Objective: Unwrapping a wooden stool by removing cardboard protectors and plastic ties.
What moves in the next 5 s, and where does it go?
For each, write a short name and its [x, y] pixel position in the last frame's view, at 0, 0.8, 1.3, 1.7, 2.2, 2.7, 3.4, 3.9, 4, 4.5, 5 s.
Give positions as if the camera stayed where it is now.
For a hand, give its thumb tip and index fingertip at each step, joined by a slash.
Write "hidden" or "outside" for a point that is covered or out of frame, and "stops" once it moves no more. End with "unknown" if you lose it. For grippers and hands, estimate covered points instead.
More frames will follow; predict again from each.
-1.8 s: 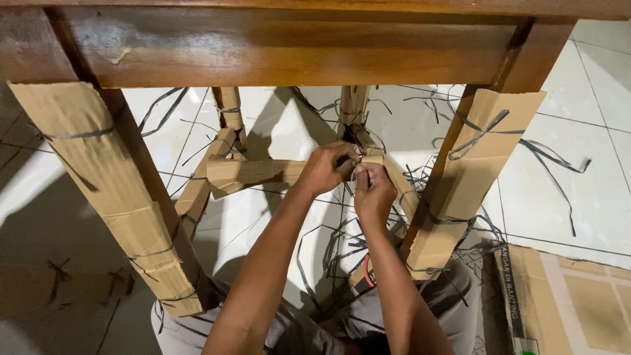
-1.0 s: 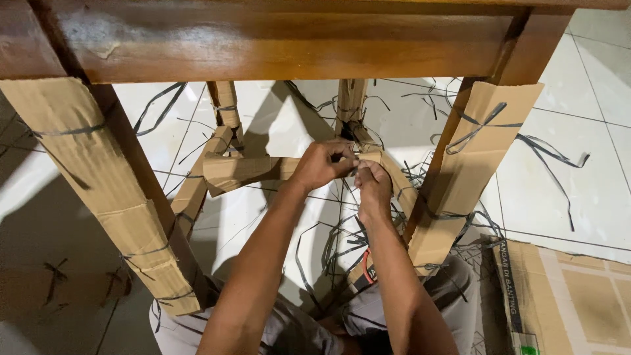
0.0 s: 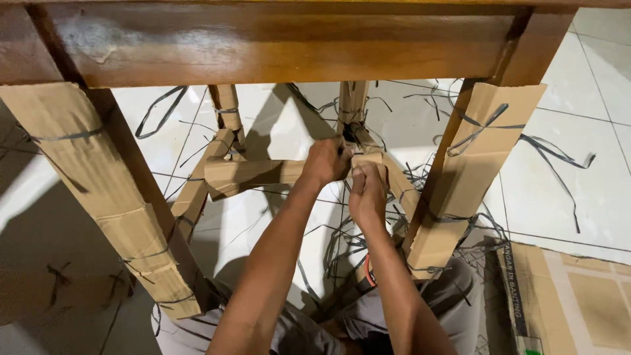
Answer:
left hand: [347, 151]/[342, 154] [346, 154]/[342, 159] [352, 151]/[346, 154] [351, 159]/[348, 160] [349, 157]/[346, 160] [352, 157]/[348, 160] [354, 159]/[350, 158] [353, 162]/[359, 150] [354, 162]/[355, 143] [352, 159]/[352, 142] [348, 159]/[346, 141]
right hand: [358, 168]/[355, 172] [374, 171]/[366, 178] [369, 169]/[367, 176] [367, 172]/[367, 178] [370, 154]/[357, 166] [372, 167]/[366, 172] [352, 182]/[358, 174] [352, 170]/[350, 168] [353, 169]/[350, 168] [354, 159]/[356, 158] [357, 158]/[361, 156]

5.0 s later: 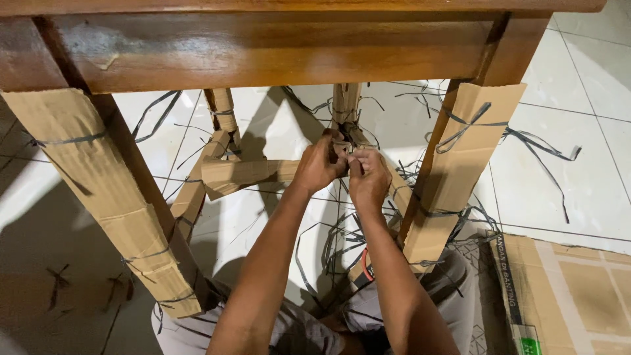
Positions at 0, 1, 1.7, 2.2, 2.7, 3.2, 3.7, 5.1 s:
left hand: [342, 157]/[339, 139] [346, 161]/[345, 156] [347, 162]/[343, 162] [342, 159]/[340, 156] [343, 154]/[339, 155] [343, 154]/[338, 155] [343, 156]/[338, 158] [284, 188]/[279, 169]
right hand: [351, 156]/[354, 154] [355, 162]/[354, 164] [352, 162]/[353, 164] [354, 175]/[353, 176] [346, 174]/[353, 180] [345, 174]/[348, 182] [346, 179]/[348, 183] [338, 177]/[338, 160]

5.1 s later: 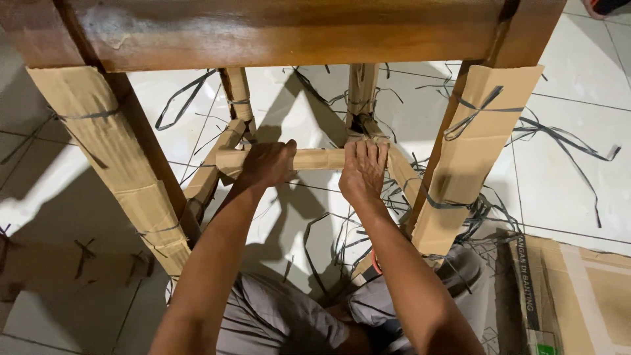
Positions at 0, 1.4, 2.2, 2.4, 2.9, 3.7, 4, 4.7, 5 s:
left hand: [295, 176]/[290, 157] [288, 169]/[287, 151] [259, 159]/[262, 152] [251, 148]/[255, 144] [252, 157]/[255, 156] [287, 173]/[290, 152] [293, 166]/[288, 156] [293, 157]/[289, 156] [292, 164]/[291, 156]
right hand: [349, 167]/[350, 149] [301, 168]/[301, 148] [303, 163]/[302, 150] [304, 164]/[302, 150] [305, 161]/[303, 149] [302, 159]/[302, 153] [306, 178]/[302, 149] [351, 222]/[352, 210] [356, 216]/[353, 206]

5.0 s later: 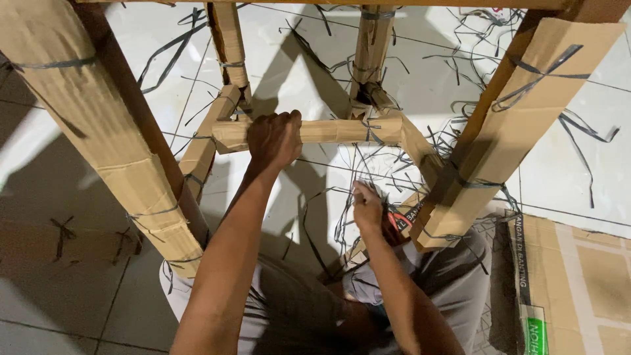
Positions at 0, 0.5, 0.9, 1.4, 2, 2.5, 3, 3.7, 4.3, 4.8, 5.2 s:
black plastic tie strip: [353, 189] [345, 209] [370, 199] [320, 198] [304, 153] [309, 141] [310, 140] [314, 128] [311, 126] [311, 131] [309, 124]
left hand: [294, 138]/[293, 129] [293, 135]/[295, 128] [292, 139]/[293, 131] [292, 134]/[295, 132] [302, 142]/[301, 123] [311, 114]/[314, 125] [311, 117]/[311, 128] [302, 118]/[303, 120] [304, 117]/[300, 125] [303, 116]/[300, 127] [304, 113]/[303, 121]
right hand: [359, 195]/[355, 184] [339, 210]/[338, 208] [381, 190]/[382, 191] [317, 177]/[317, 180] [309, 147]/[311, 147] [310, 150]/[315, 150] [312, 149]/[313, 149] [321, 108]/[314, 122] [301, 78]/[300, 85] [296, 111]/[303, 111] [301, 87]/[304, 86]

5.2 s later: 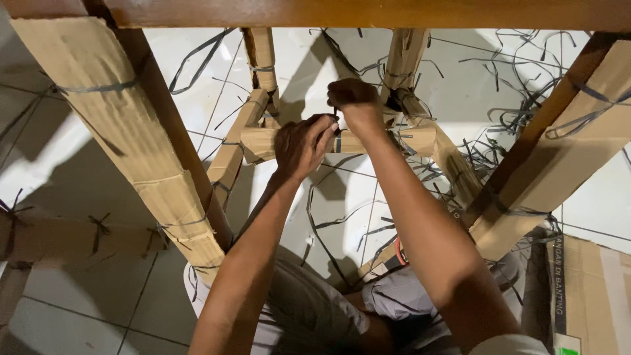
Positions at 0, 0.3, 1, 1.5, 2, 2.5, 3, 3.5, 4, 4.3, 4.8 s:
left hand: [332, 123]/[331, 130] [335, 120]/[332, 126] [333, 122]/[334, 126] [329, 125]/[337, 120] [334, 128]/[338, 125] [334, 130]/[334, 130] [334, 128]/[337, 123] [338, 130]/[333, 129] [331, 115]/[324, 125] [329, 110]/[321, 120] [331, 109]/[322, 120]
right hand: [331, 94]/[333, 93] [347, 106]/[361, 106] [336, 134]/[336, 122] [336, 120]/[339, 120] [351, 145]/[354, 143] [336, 133]/[335, 132] [346, 132]/[342, 133] [347, 120]/[340, 125] [347, 160]/[344, 158] [344, 164]/[342, 163] [354, 129]/[346, 140]

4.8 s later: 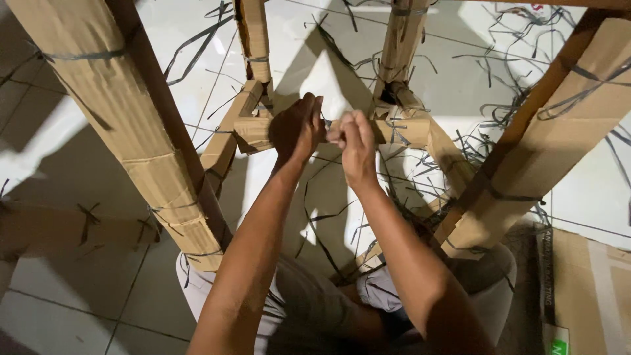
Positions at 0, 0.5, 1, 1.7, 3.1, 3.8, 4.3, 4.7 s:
left hand: [325, 98]/[316, 110] [324, 96]/[315, 110] [322, 98]/[315, 110] [328, 124]/[319, 119] [331, 122]/[329, 116] [331, 123]/[323, 119] stops
right hand: [348, 118]/[340, 128] [350, 141]/[349, 151] [348, 145]/[346, 141] [347, 137]/[341, 141] [330, 147]/[328, 136] [341, 138]/[339, 138] [330, 131]/[326, 129] [330, 128]/[329, 128]

